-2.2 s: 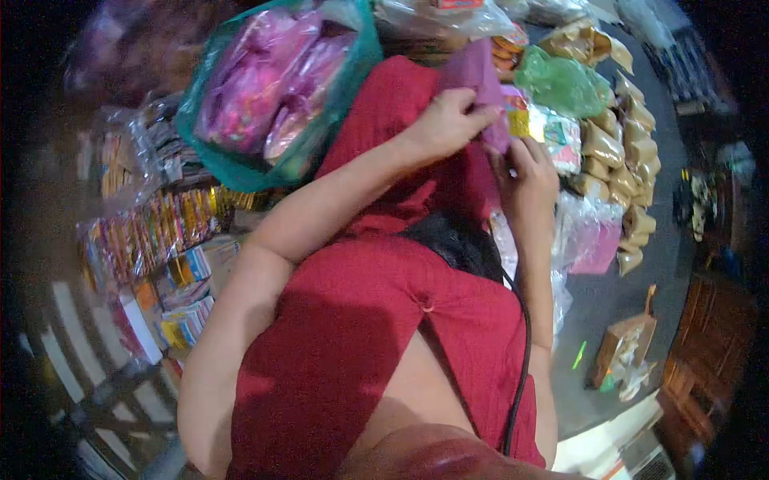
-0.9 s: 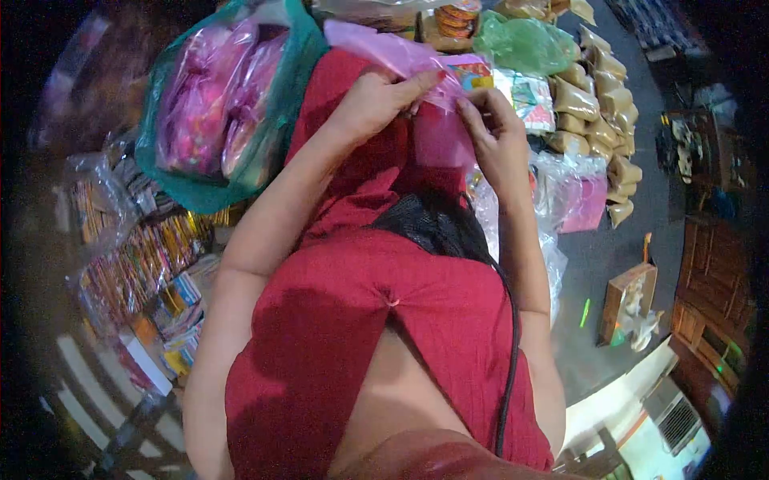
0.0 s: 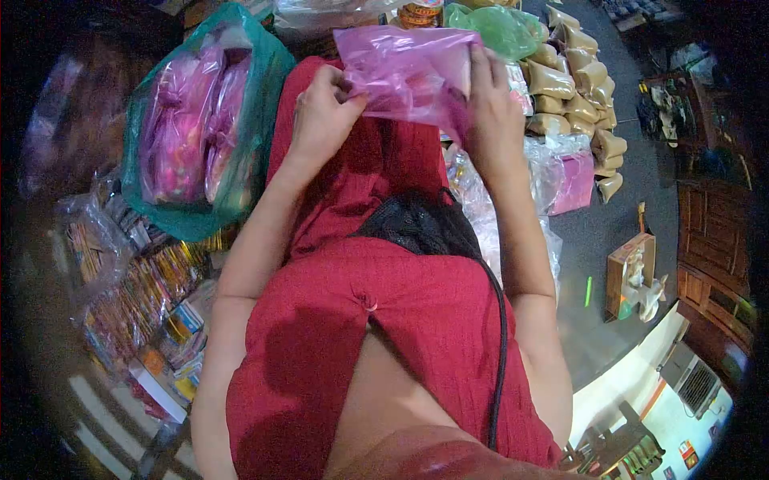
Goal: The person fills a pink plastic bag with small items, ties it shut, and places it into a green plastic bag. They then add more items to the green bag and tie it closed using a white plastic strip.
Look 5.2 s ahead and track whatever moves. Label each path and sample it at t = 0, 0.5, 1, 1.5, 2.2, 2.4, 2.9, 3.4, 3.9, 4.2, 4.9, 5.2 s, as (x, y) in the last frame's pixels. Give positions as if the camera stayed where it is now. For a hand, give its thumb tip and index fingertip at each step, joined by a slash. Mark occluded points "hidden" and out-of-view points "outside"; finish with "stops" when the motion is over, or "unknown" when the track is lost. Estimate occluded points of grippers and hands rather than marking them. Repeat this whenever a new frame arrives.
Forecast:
pink plastic bag: (408, 78) (399, 108) (422, 75) (448, 91) (404, 50) (400, 49) (398, 51) (389, 50) (385, 49) (386, 47) (422, 33) hidden
red and blue joss paper packet: (447, 74) (447, 74) (447, 74) (448, 79) (449, 86) (447, 87) (450, 76) (448, 77) (448, 75) (447, 80) (579, 66) (461, 72)
left hand: (367, 94)/(353, 81) (349, 110)/(357, 86) (352, 122)/(365, 106) (369, 111)/(369, 95) (307, 45)/(301, 36) (311, 46)/(303, 37) (304, 51)/(297, 41) (281, 51)/(273, 42) (275, 50)/(267, 41) (275, 52)/(267, 44) (333, 34)/(354, 26) (372, 52)/(389, 42)
right hand: (459, 87)/(474, 48) (461, 126)/(446, 100) (420, 74)/(416, 62) (422, 111)/(417, 104) (469, 109)/(475, 107) (465, 108)/(475, 108) (453, 107)/(454, 105) (454, 105)/(455, 104) (445, 104)/(444, 104) (430, 114)/(435, 108) (624, 136)/(628, 119) (560, 123)/(560, 97)

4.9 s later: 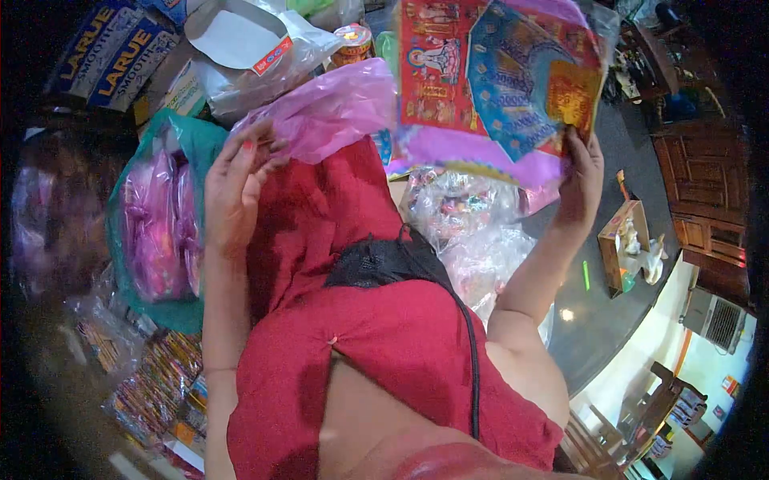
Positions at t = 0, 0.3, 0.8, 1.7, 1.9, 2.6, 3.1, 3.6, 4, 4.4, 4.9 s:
pink plastic bag: (327, 110) hidden hidden hidden hidden hidden hidden (291, 117) (290, 122) (260, 169) (222, 189)
red and blue joss paper packet: (495, 84) (368, 140) (367, 157) (284, 175) (293, 175) (310, 168) (329, 178) (293, 205) (304, 195) (519, 103) (475, 99)
left hand: (244, 145)/(265, 123) (283, 151)/(300, 128) (295, 201)/(300, 171) (200, 212)/(198, 171) (202, 202)/(195, 161) (195, 196)/(195, 173) (225, 197)/(223, 175) (222, 192)/(227, 172) (223, 182)/(236, 158) (192, 190)/(212, 137) (136, 209)/(153, 139)
right hand: (568, 134)/(570, 113) (487, 154)/(484, 123) (427, 106)/(458, 87) (419, 146)/(408, 109) (398, 153)/(389, 115) (435, 118)/(432, 94) (442, 137)/(433, 121) (432, 123)/(439, 73) (345, 212)/(320, 168) (484, 140)/(497, 116) (415, 124)/(414, 97)

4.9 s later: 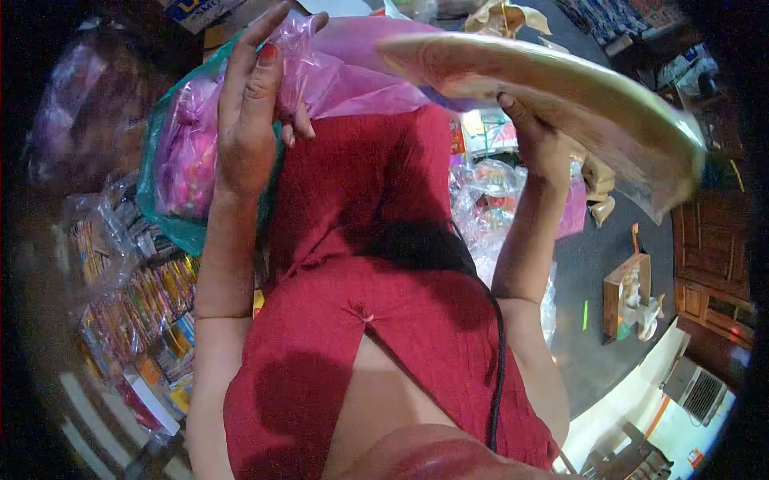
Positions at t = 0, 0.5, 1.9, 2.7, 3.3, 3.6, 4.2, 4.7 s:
pink plastic bag: (348, 72) (328, 52) (380, 79) (415, 142) (409, 135) (417, 127) (412, 128) (407, 133)
red and blue joss paper packet: (547, 96) (525, 58) (383, 131) (409, 112) (417, 122) (420, 113) (418, 114) (421, 119)
small clear packet of gold-wrapped sweets: hidden hidden hidden hidden hidden hidden (516, 198) (489, 164)
left hand: (265, 44)/(296, 9) (256, 50)/(291, 10) (321, 76)/(305, 38) (307, 85)/(331, 49) (300, 80)/(319, 46) (299, 80)/(306, 47) (293, 69)/(307, 40) (297, 79)/(323, 51)
right hand: (502, 97)/(502, 79) (465, 66)/(464, 55) (453, 128)/(449, 115) (471, 123)/(467, 85) (496, 202)/(496, 202) (483, 207)/(490, 193) (523, 217)/(526, 199) (608, 190)/(618, 159)

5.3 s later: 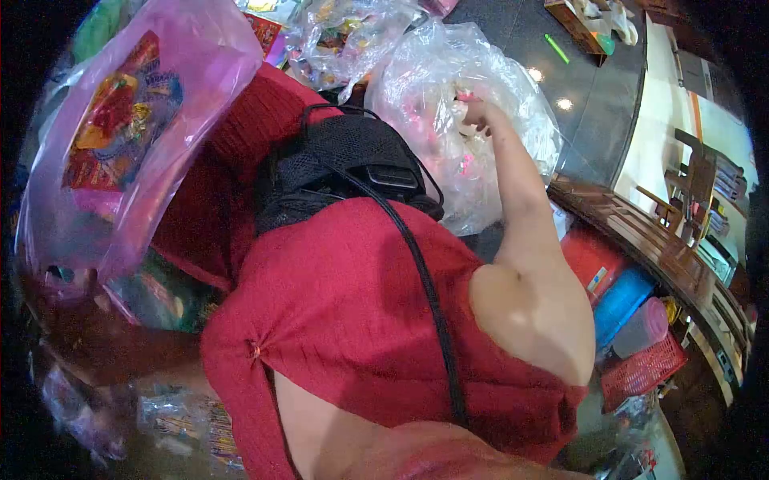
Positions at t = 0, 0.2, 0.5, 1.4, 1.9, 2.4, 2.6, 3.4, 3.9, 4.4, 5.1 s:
pink plastic bag: (138, 132) (138, 122) (137, 123) (139, 123) (139, 159) (107, 212) (87, 249) (121, 218) (148, 175) (140, 185) (97, 310)
red and blue joss paper packet: (126, 120) (125, 121) (126, 128) (125, 126) (128, 143) (96, 221) (83, 259) (73, 256) (119, 298) (73, 249) (62, 294)
small bag of multicolored candies: (469, 101) (469, 101) (469, 101) (473, 93) (469, 95) (484, 120) hidden (86, 375) (93, 369) (89, 359) (99, 340)
small bag of white candies: hidden (467, 118) (466, 116) (462, 110) (466, 95) (478, 58) hidden (82, 301) (89, 294) (84, 292) (74, 348)
small clear packet of gold-wrapped sweets: (123, 96) (141, 113) hidden hidden hidden (108, 165) (87, 221) hidden hidden (152, 96) (74, 286)
left hand: (55, 328)/(42, 269) (54, 335)/(41, 275) (54, 341)/(41, 281) (59, 363)/(43, 290) (66, 379)/(46, 291) (65, 370)/(46, 272) (64, 375)/(42, 280) (82, 320)/(59, 297) (90, 305)/(64, 277) (90, 297)/(59, 269) (67, 359)/(51, 347)
right hand: (468, 115)/(472, 111) (485, 61)/(491, 55) (424, 113)/(430, 107) (464, 115)/(480, 101) (418, 107)/(425, 91) (491, 129)/(489, 71) unknown

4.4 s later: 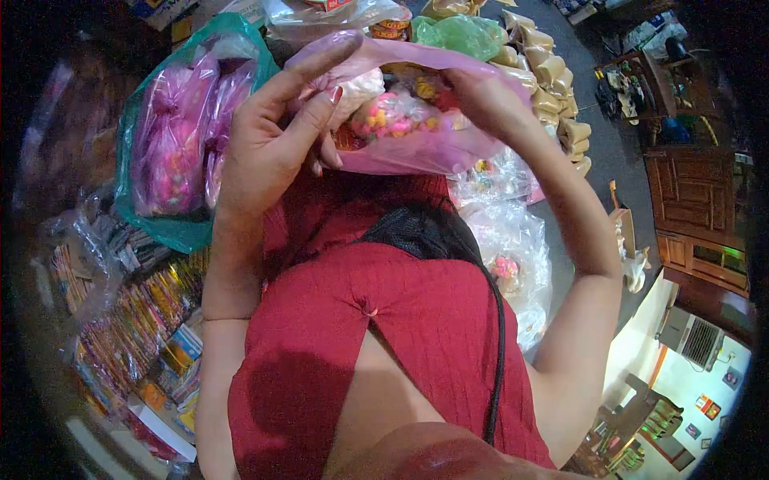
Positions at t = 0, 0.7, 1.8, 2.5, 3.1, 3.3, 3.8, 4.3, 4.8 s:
pink plastic bag: (402, 120) (383, 119) (370, 134) (343, 113) (350, 121) (356, 129) (352, 133) (339, 150) (337, 153)
red and blue joss paper packet: (402, 78) (400, 72) (370, 165) (355, 144) (361, 146) (366, 153) (358, 160) hidden hidden
small bag of multicolored candies: (394, 118) (389, 128) (405, 125) hidden hidden hidden hidden (366, 154) (361, 152)
small bag of white candies: (354, 91) (329, 77) (320, 138) (310, 113) hidden hidden hidden hidden hidden
left hand: (336, 96)/(346, 47) (212, 54)/(210, 23) (276, 60)/(271, 30) (265, 53)/(253, 41) (295, 53)/(274, 33) (303, 56)/(293, 39) (318, 64)/(322, 40) (350, 98)/(333, 62) (338, 95)/(339, 83)
right hand: (448, 95)/(444, 82) (576, 115)/(573, 89) (453, 21)/(437, 10) (378, 5)/outside (334, 56)/outside (366, 39)/(375, 3) (364, 57)/(342, 41) (357, 77)/(338, 69) (347, 78)/(321, 59)

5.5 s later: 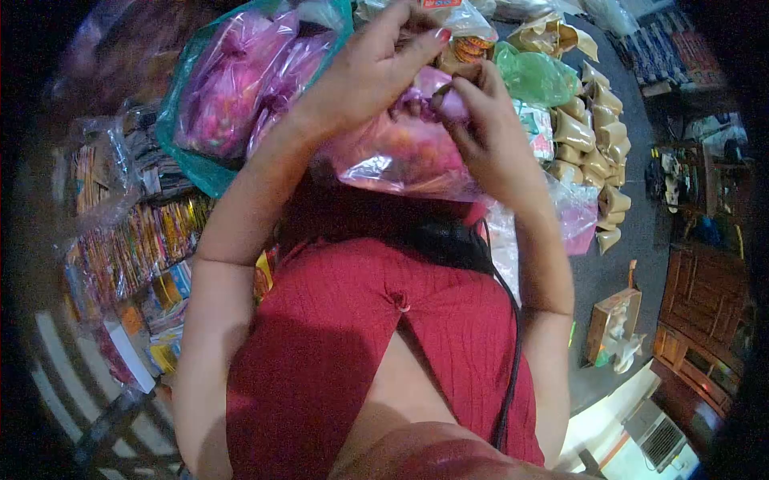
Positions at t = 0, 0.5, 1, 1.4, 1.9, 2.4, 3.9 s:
pink plastic bag: (402, 144) (410, 105) (447, 108) (470, 97) (475, 127) (442, 103) (432, 130)
left hand: (442, 29)/(444, 38) (358, 59)/(373, 99) (431, 99)/(413, 50) (468, 104)/(464, 77) (457, 111)/(455, 114) (415, 49)/(436, 58) (443, 96)/(447, 88)
right hand: (442, 114)/(437, 87) (464, 61)/(441, 50) (491, 90)/(470, 77) (481, 91)/(465, 78) (506, 154)/(500, 152) (512, 84)/(490, 74) (452, 119)/(465, 99)

